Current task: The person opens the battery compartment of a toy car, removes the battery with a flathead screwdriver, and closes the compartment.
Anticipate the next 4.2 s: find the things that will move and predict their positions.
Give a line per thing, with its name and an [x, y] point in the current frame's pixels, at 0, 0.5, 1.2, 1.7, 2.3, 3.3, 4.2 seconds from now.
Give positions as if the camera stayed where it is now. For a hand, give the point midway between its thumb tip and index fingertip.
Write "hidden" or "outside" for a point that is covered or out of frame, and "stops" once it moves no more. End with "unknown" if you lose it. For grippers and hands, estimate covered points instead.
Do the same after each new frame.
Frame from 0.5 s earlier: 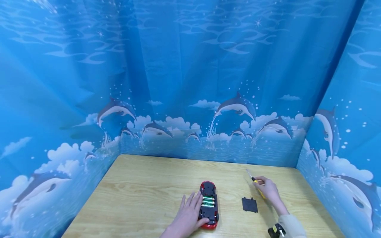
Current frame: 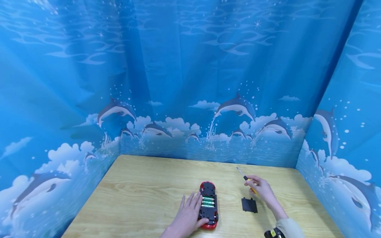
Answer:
yellow-handled screwdriver: [248, 180] [240, 183] [232, 186] [227, 194] [225, 194] [216, 195] [216, 195]
right hand: [247, 180] [239, 183] [229, 188] [226, 196] [228, 197] [220, 191] [221, 192]

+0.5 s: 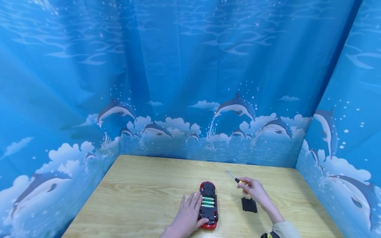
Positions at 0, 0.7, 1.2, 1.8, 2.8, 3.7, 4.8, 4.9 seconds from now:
yellow-handled screwdriver: [240, 182] [232, 186] [227, 194] [225, 194] [216, 195] [216, 195] [226, 194] [227, 194]
right hand: [238, 183] [229, 188] [226, 196] [228, 196] [220, 191] [221, 192] [227, 195] [227, 196]

